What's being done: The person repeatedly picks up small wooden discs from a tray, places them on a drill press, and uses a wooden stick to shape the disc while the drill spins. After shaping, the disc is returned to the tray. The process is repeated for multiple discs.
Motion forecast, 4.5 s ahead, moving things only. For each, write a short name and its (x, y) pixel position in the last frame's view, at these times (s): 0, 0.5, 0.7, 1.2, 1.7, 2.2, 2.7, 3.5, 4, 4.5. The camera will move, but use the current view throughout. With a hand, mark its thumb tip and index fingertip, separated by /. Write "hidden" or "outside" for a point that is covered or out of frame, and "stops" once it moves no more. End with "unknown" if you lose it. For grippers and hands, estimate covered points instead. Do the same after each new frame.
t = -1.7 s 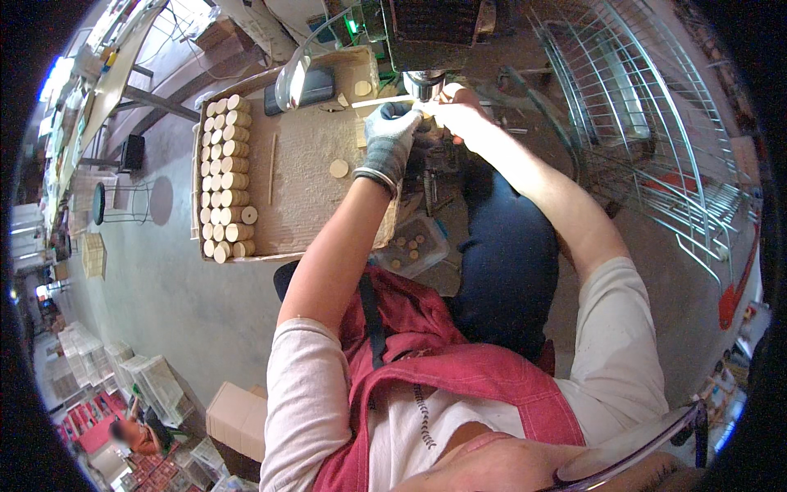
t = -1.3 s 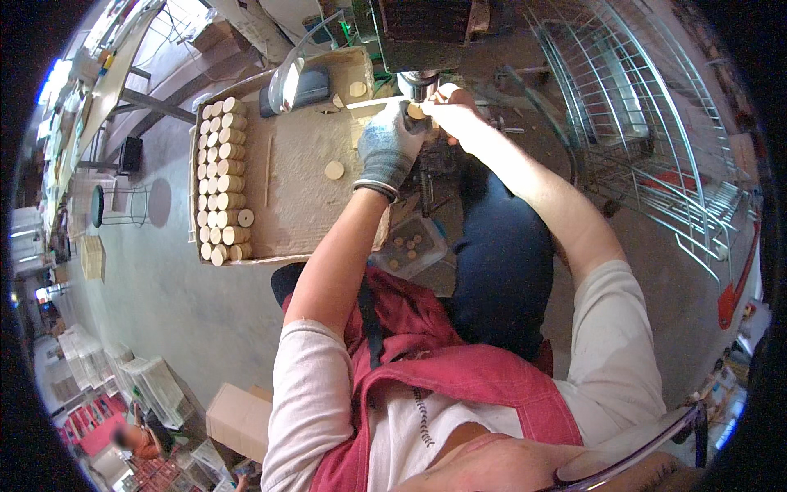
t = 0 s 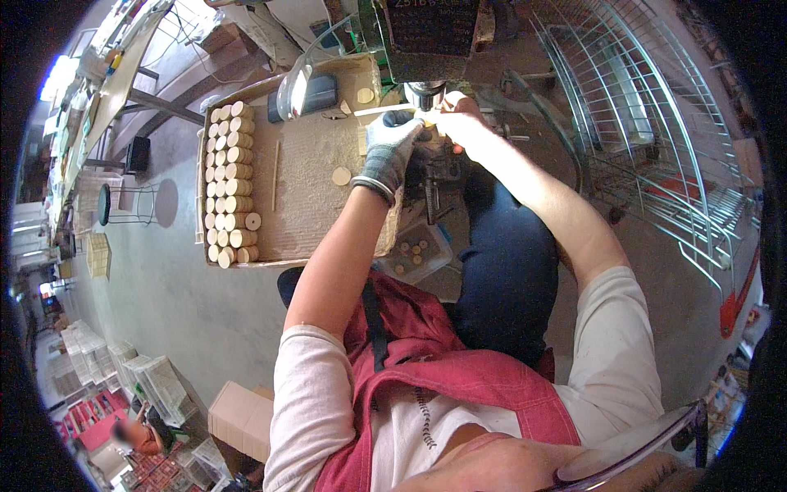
left hand: (423, 123)/(419, 118) (422, 121)/(417, 114) (423, 119)/(417, 112) (428, 126)/(417, 117) (433, 128)/(414, 117) (425, 127)/(415, 118) (424, 157)/(426, 139) (421, 119)/(419, 115) stops
right hand: (423, 112)/(436, 113) (429, 109)/(441, 117) (437, 103)/(445, 113) (425, 107)/(436, 114) (426, 108)/(436, 112) (417, 114)/(433, 116) (417, 114)/(435, 118) (422, 113)/(436, 117) (419, 113)/(436, 119) (433, 109)/(440, 111)

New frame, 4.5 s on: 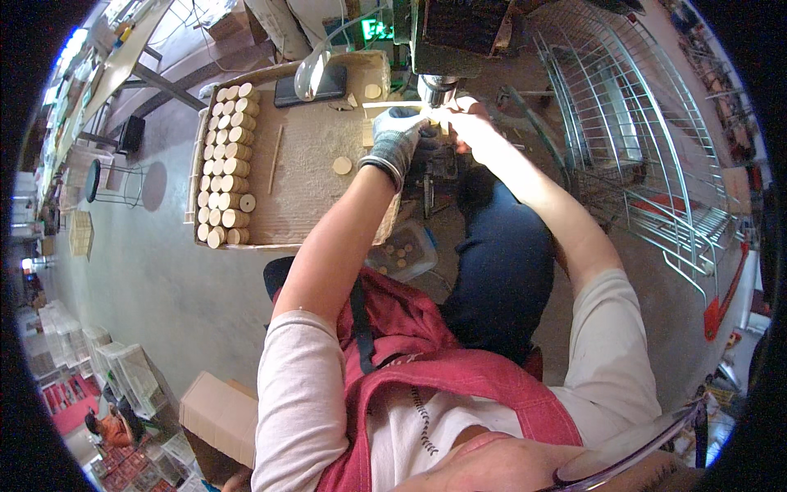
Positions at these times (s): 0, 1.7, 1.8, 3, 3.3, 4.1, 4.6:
long flat wooden stick: (444, 124) (302, 178) stops
left hand: (428, 118)/(423, 111) (442, 109)/(433, 111) (442, 109)/(433, 111) (424, 118)/(419, 110) stops
right hand: (437, 111)/(443, 113) outside outside outside outside (643, 26)/(626, 46) (615, 81)/(601, 89)

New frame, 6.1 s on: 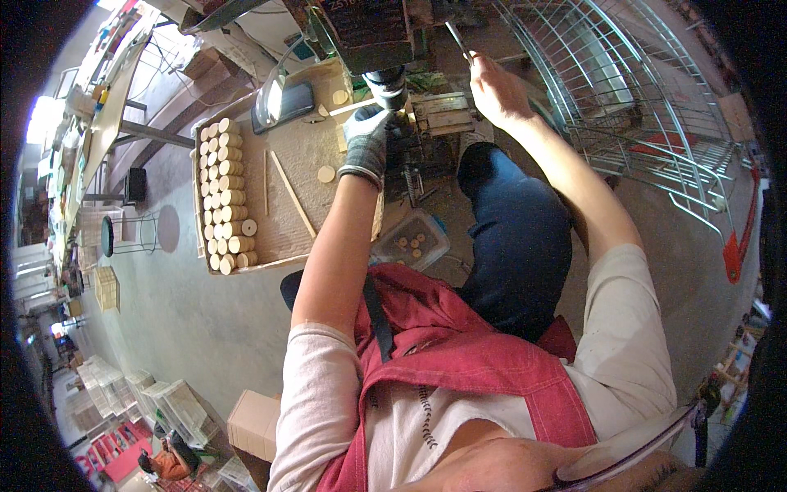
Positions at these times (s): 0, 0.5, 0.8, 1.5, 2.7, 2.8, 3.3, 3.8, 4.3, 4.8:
small wooden disc: (326, 173) (326, 173) (326, 173) (326, 173) (326, 173) (326, 173) (330, 170) (332, 173) (313, 187) (292, 222)
drill press feed lever: (460, 43) (463, 40) (503, 54) hidden hidden hidden hidden hidden hidden hidden
left hand: (392, 110)/(393, 110) (391, 108)/(391, 108) (390, 110)/(389, 108) (390, 110)/(383, 113) (406, 261)/(407, 253) (404, 260)/(405, 249) (384, 276)/(383, 268) (236, 268)/(218, 266) (243, 255)/(224, 254) (236, 258)/(221, 256)
right hand: (472, 73)/(471, 57) (476, 73)/(475, 62) (526, 75)/(518, 48) (530, 27)/outside (423, 165)/(419, 153) (388, 194)/(388, 186) (332, 170)/(342, 162) (337, 177)/(345, 166) (315, 184)/(325, 178) (290, 218)/(300, 213)

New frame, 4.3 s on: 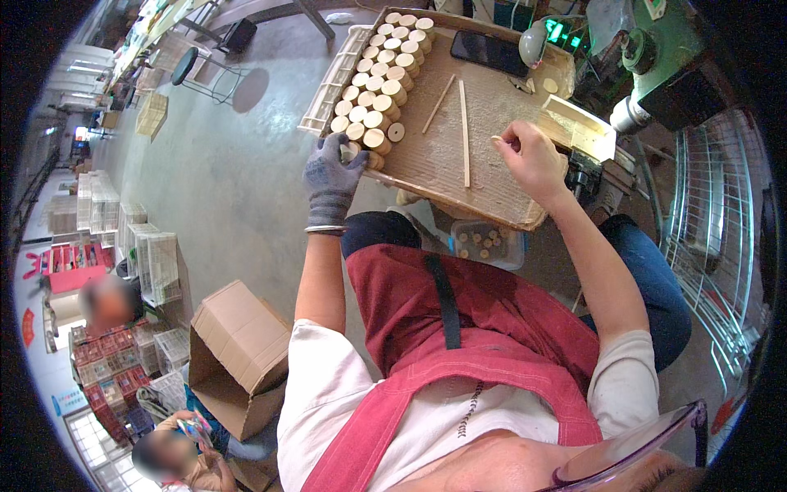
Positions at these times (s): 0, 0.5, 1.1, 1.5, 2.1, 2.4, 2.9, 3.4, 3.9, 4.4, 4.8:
small wooden disc: (498, 143) (466, 159) (377, 138) (379, 141) (403, 160) (460, 149) (419, 159) (437, 167) (549, 163) (541, 151) (567, 134)
long flat wooden stick: (465, 133) (465, 133) (465, 133) (465, 133) (465, 133) (465, 133) (462, 123) (532, 149) (575, 195) (588, 186) (595, 204)
left hand: (367, 153)/(346, 139) (360, 152)/(345, 139) (367, 149)/(364, 144) (366, 152)/(365, 145) (404, 167)/(400, 154) (454, 165)/(452, 139) (413, 163)/(418, 141) (432, 170)/(440, 149) (542, 162)/(551, 149) (540, 152)/(539, 141) (573, 136)/(569, 128)
right hand: (500, 141)/(511, 143) (466, 154)/(474, 156) (379, 131)/(387, 138) (382, 135)/(389, 136) (410, 154)/(400, 153) (462, 152)/(457, 138) (454, 166)/(468, 161) (535, 198)/(544, 169) (560, 234)/(573, 213) (574, 214)/(582, 196) (586, 245)/(594, 223)

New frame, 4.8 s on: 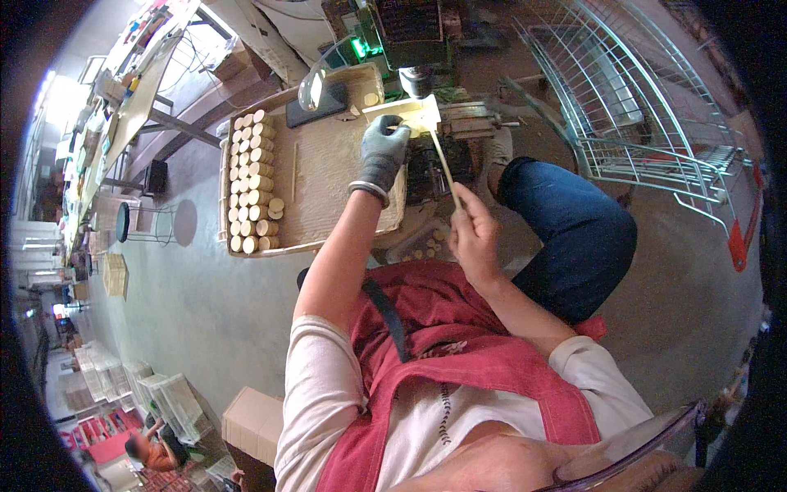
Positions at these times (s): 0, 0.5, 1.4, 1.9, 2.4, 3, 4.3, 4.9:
small wooden disc: (403, 128) (416, 119) (419, 117) (417, 117) (421, 116) (424, 118) hidden (419, 115)
long flat wooden stick: (445, 169) (517, 134) (650, 133) hidden hidden (616, 25) (493, 51) hidden
drill press feed lever: hidden hidden hidden hidden hidden (529, 31) (481, 52) hidden
right hand: (461, 207)/(458, 184) (526, 195)/(523, 168) (644, 168)/(639, 143) outside outside (570, 36)/(542, 38) (489, 72)/(481, 69) outside

